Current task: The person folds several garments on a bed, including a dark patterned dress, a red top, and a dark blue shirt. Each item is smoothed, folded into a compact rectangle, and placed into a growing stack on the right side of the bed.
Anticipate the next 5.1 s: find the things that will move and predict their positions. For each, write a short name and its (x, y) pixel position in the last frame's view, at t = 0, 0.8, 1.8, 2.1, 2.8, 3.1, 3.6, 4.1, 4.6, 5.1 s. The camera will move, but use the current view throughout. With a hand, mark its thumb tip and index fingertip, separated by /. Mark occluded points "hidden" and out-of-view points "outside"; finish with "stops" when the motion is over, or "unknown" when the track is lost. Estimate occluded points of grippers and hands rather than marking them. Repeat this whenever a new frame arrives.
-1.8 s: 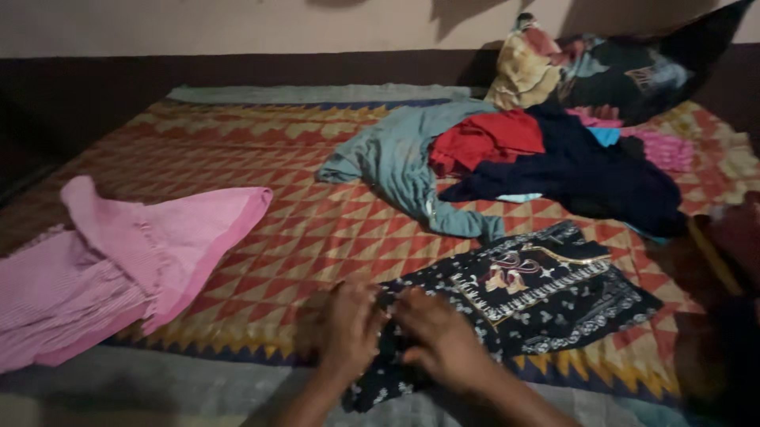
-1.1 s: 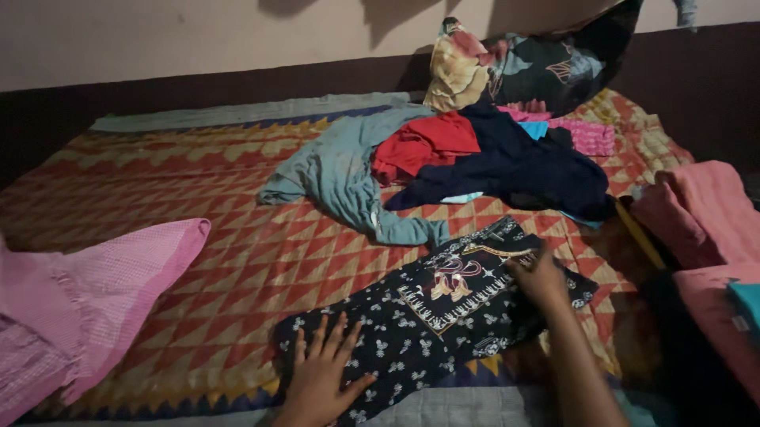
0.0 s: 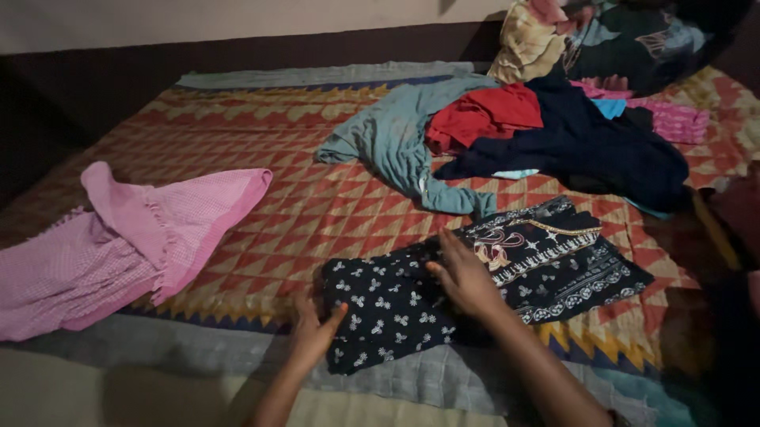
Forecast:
black patterned dress: (475, 288) (423, 286) (490, 267) (482, 265) (491, 274) (497, 270) (484, 263) (484, 285) stops
left hand: (345, 306)/(308, 284) (291, 299)/(292, 283) (458, 243)/(442, 218) (527, 347)/(519, 274) (522, 200)/(504, 197) (519, 183)/(509, 185) (542, 356)/(552, 305) (435, 236)/(421, 219) (441, 257)/(433, 230) (477, 286)/(476, 248)
right hand: (430, 265)/(442, 229) (409, 327)/(412, 272) (552, 231)/(553, 211) (556, 238)/(561, 237) (572, 277)/(563, 272) (576, 274)/(561, 247) (554, 224)/(556, 211) (540, 208)/(544, 197) (528, 192)/(532, 192) (509, 232)/(526, 211)

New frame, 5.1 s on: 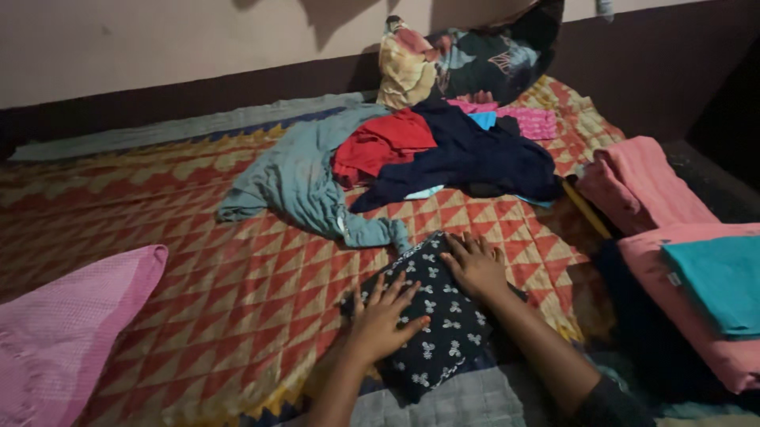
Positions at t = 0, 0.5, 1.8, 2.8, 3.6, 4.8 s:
black patterned dress: (433, 314) (435, 310) (421, 306) (422, 308) (550, 244) (759, 274)
left hand: (427, 323)/(416, 283) (418, 313)/(396, 278) (478, 280)/(460, 249) (400, 330)/(371, 312) (494, 268)/(479, 260) (757, 312)/(739, 258)
right hand: (442, 259)/(451, 234) (485, 293)/(505, 264) (512, 298)/(516, 303) (481, 286)/(475, 280) (696, 242)/(690, 201) (721, 227)/(747, 204)

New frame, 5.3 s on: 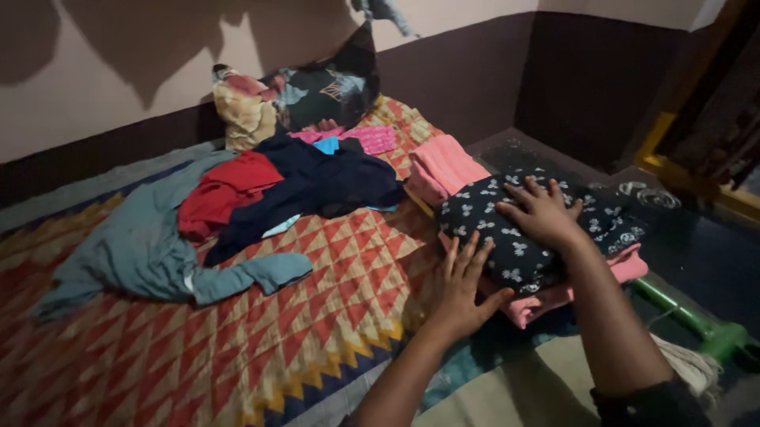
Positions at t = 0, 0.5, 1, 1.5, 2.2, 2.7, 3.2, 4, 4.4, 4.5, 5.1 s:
black patterned dress: (537, 231) (478, 218) stops
red camisole top: (226, 192) (226, 192) (226, 192) (226, 192) (226, 192) (231, 200) (275, 254) (273, 303) (305, 344) (292, 349) (270, 353)
left hand: (511, 294)/(489, 242) (409, 396)/(388, 356) (281, 359)/(276, 351) (273, 275)/(269, 274) (246, 227)/(227, 222) (265, 235)/(267, 232) (287, 302)/(287, 295) (113, 294)/(111, 287) (166, 337)/(164, 326) (159, 326)/(156, 315) (197, 362)/(195, 337)
right hand: (499, 209)/(508, 187) (430, 254)/(429, 228) (308, 363)/(303, 343) (292, 349)/(298, 340) (300, 307)/(298, 283) (307, 249)/(310, 219) (330, 241)/(318, 224) (367, 247)/(346, 242) (309, 296)/(299, 290) (304, 325)/(289, 321) (283, 279)/(282, 264)

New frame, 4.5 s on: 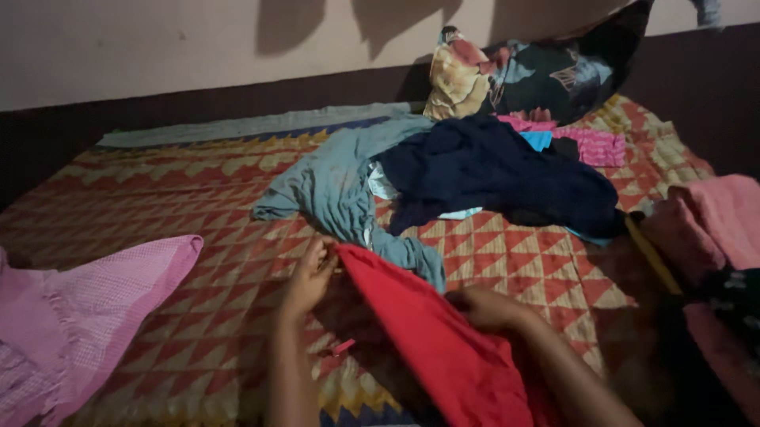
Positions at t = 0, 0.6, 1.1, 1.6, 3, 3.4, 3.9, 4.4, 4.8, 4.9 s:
red camisole top: (445, 344) (421, 342) (468, 357) (425, 173) (443, 321) (444, 348) (451, 340) (446, 356) (443, 368) (449, 347)
left hand: (336, 256)/(338, 246) (362, 308)/(364, 283) (422, 301)/(427, 282) (325, 124)/(322, 109) (364, 356)/(362, 351) outside (360, 406)/(366, 364) (365, 374)/(382, 365) (344, 373)/(352, 343) (358, 336)/(362, 315)
right hand: (453, 320)/(437, 307) (457, 268)/(458, 251) (494, 310)/(494, 287) (521, 153)/(522, 125) (524, 375)/(521, 352) (569, 414)/(580, 417) outside/(482, 421) (531, 385)/(549, 351) (551, 366)/(542, 360) (542, 343)/(536, 334)

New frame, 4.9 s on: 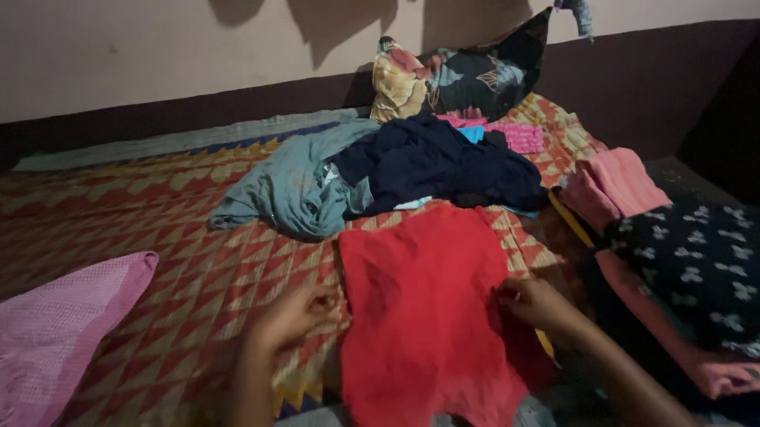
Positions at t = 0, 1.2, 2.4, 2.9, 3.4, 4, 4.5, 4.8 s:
red camisole top: (427, 311) (424, 291) (432, 317) (418, 277) (438, 297) (433, 296) (448, 288) (448, 279)
left hand: (342, 318)/(343, 299) (322, 223)/(308, 215) (178, 314)/(174, 305) (312, 207)/(308, 180) (350, 338)/(358, 312) (349, 328)/(348, 305) (351, 327)/(346, 307) (345, 318)/(346, 297)
right hand: (505, 302)/(500, 297) (506, 203)/(505, 197) (606, 195)/(609, 186) (481, 162)/(490, 151) (513, 290)/(513, 268) (527, 327)/(523, 307) (573, 301)/(569, 292) (578, 300)/(567, 288)

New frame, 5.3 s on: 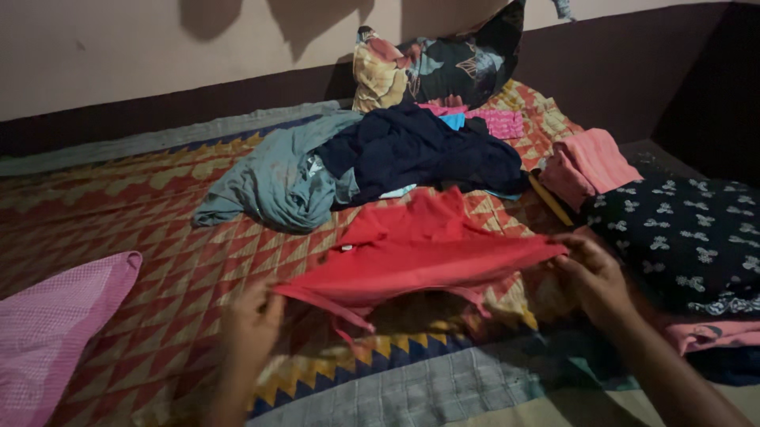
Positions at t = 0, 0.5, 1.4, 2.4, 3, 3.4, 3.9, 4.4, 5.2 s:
red camisole top: (418, 259) (415, 295) (412, 313) (414, 321) (410, 309) (431, 305) (427, 305) (419, 310) (415, 306)
left hand: (281, 291)/(282, 278) (170, 304)/(178, 287) (311, 241)/(312, 236) (346, 248)/(350, 238) (308, 239)/(306, 229) (326, 255)/(325, 245) (308, 246)/(311, 235) (313, 246)/(300, 228) (325, 246)/(323, 238)
right hand: (562, 263)/(555, 247) (609, 211)/(606, 201) (482, 204)/(484, 206) (500, 351)/(484, 349) (410, 251)/(410, 242) (353, 413)/(353, 409) (382, 403)/(368, 398) (481, 225)/(492, 215) (467, 233)/(473, 230)

